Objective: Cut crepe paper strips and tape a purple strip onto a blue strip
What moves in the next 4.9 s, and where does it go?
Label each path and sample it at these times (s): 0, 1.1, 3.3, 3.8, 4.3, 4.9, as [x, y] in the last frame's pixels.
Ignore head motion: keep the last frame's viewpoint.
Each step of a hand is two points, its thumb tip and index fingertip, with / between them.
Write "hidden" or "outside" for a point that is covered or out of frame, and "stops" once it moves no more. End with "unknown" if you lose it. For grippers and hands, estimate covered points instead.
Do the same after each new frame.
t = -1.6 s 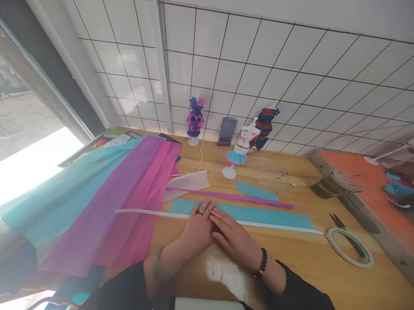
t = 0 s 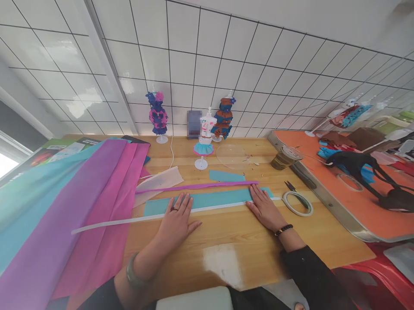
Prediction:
white tape backing strip: [146, 218] [146, 218] hidden hidden [144, 226] [211, 211]
right hand: [247, 204]/[249, 187] [260, 209]/[263, 196] unknown

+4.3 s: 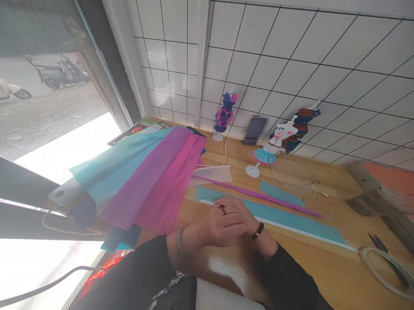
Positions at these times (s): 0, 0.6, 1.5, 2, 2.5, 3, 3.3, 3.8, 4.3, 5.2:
narrow purple crepe paper strip: [256, 194] [256, 194] [256, 194] [266, 197] [250, 199] [264, 219] [263, 205] [261, 210] [257, 212] [256, 212]
white tape backing strip: [208, 202] [263, 219] [264, 210] stops
left hand: [239, 225]/[245, 223] [213, 183]/[214, 171] [247, 224]/[251, 216] [248, 232]/[252, 224] [228, 193]/[233, 184] [233, 206]/[238, 198] [220, 204]/[227, 195] [207, 198]/[209, 189] [198, 192]/[198, 193] [195, 200]/[193, 203]
right hand: [219, 202]/[217, 213] [268, 223]/[264, 219] [330, 205]/[355, 203] [233, 186]/[231, 185] [255, 201]/[251, 201] [258, 222]/[253, 211] [230, 211]/[226, 215] [224, 209]/[219, 210] [221, 211]/[215, 208] [221, 209]/[216, 208]

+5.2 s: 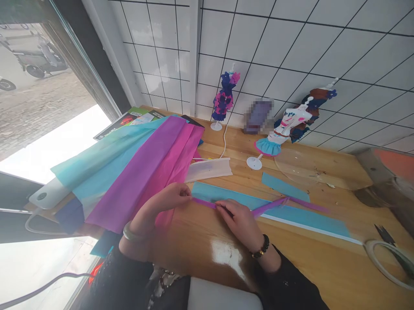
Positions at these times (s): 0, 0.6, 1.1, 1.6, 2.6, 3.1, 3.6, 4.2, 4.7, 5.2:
narrow purple crepe paper strip: [258, 211] [259, 210] [258, 208] [257, 208] [257, 207] [257, 207] [257, 207] [258, 208] [263, 213] [270, 211]
left hand: [191, 199]/[190, 201] [190, 196]/[185, 199] [190, 196]/[185, 199] [190, 196]/[186, 200] [191, 196]/[186, 200] [190, 194]/[186, 195] [194, 194]/[187, 188] [208, 200]/[211, 199] [214, 207]/[219, 203] [214, 206]/[219, 201]
right hand: [220, 208]/[214, 206] [222, 208]/[216, 208] [222, 206]/[217, 205] [223, 205]/[217, 204] [222, 205]/[217, 205] [223, 205]/[217, 204] [223, 205]/[217, 204] [223, 206]/[218, 202] [233, 211]/[228, 201] [245, 212]/[237, 199]

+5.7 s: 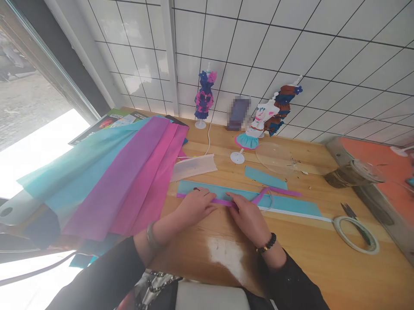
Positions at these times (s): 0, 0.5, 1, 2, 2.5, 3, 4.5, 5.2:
narrow purple crepe paper strip: [254, 202] [237, 204] [244, 205] [228, 205] [232, 203] [235, 204] [238, 204] [243, 205]
left hand: [216, 208]/[215, 200] [215, 206]/[214, 202] [215, 206]/[214, 201] [215, 205]/[215, 202] [214, 206]/[214, 200] [215, 207]/[217, 203] [217, 210]/[220, 202] [241, 221]/[239, 206]
right hand: [234, 206]/[226, 194] [247, 206]/[237, 193] [283, 208]/[277, 194] [234, 208]/[231, 209] [238, 202]/[239, 208] [239, 203]/[245, 209] [243, 201]/[246, 208] [247, 204]/[248, 209]

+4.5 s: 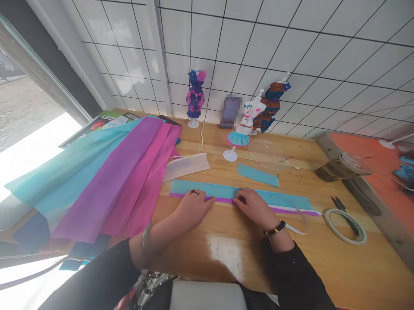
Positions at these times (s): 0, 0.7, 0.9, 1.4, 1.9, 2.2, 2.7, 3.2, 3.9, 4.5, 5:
narrow purple crepe paper strip: [230, 201] [235, 201] [236, 202] [240, 203] [241, 203] [241, 205] [243, 204] [247, 205] [249, 204] stops
white tape backing strip: [295, 230] [295, 230] [299, 220] [290, 200] [291, 202] [291, 203] [288, 201] [288, 201] [288, 201] [311, 217] [359, 252]
roll of white double-sided tape: [345, 226] [345, 226] [345, 226] [345, 226] [345, 226] [345, 226] [345, 226] [345, 226] [345, 226] [346, 217] [343, 213]
left hand: [210, 207]/[213, 200] [233, 218]/[231, 202] [234, 217]/[232, 202] [233, 217]/[233, 203] [236, 218]/[236, 203] [236, 218]/[236, 203] [237, 219]/[236, 203] [244, 209]/[243, 204] [247, 202]/[247, 204] stops
right hand: [235, 198]/[238, 204] [239, 201]/[240, 206] [241, 203]/[243, 211] [247, 202]/[252, 213] [248, 204]/[252, 216] [248, 211]/[247, 221] [262, 212]/[260, 219] [274, 213]/[270, 217] [288, 221]/[283, 216] [343, 227]/[345, 239] [261, 206]/[258, 204]

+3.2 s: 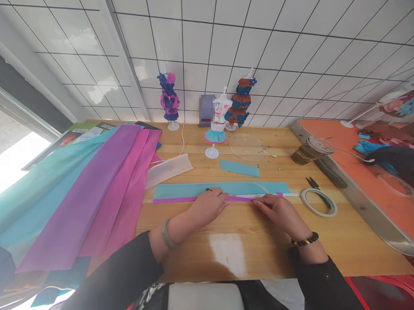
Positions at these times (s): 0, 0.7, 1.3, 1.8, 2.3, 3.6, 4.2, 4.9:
narrow purple crepe paper strip: [231, 199] [234, 197] [235, 198] [235, 198] [235, 197] [235, 197] [217, 198] [225, 196]
white tape backing strip: [263, 188] [263, 188] [290, 200] [326, 225] [326, 225] [326, 225] [326, 225] [346, 231]
roll of white double-sided tape: [319, 201] [319, 201] [319, 195] [317, 192] stops
left hand: [228, 204]/[228, 198] [231, 196]/[232, 198] [229, 196]/[232, 199] [230, 196]/[232, 199] [231, 196]/[233, 197] [233, 195]/[234, 195] [258, 215]/[250, 197] [267, 212]/[260, 198]
right hand: [256, 203]/[254, 207] [269, 207]/[265, 204] [317, 204]/[320, 215] [243, 198]/[241, 197] [253, 195]/[256, 201] [263, 194]/[267, 201] [265, 194]/[265, 198] [269, 197]/[269, 207]

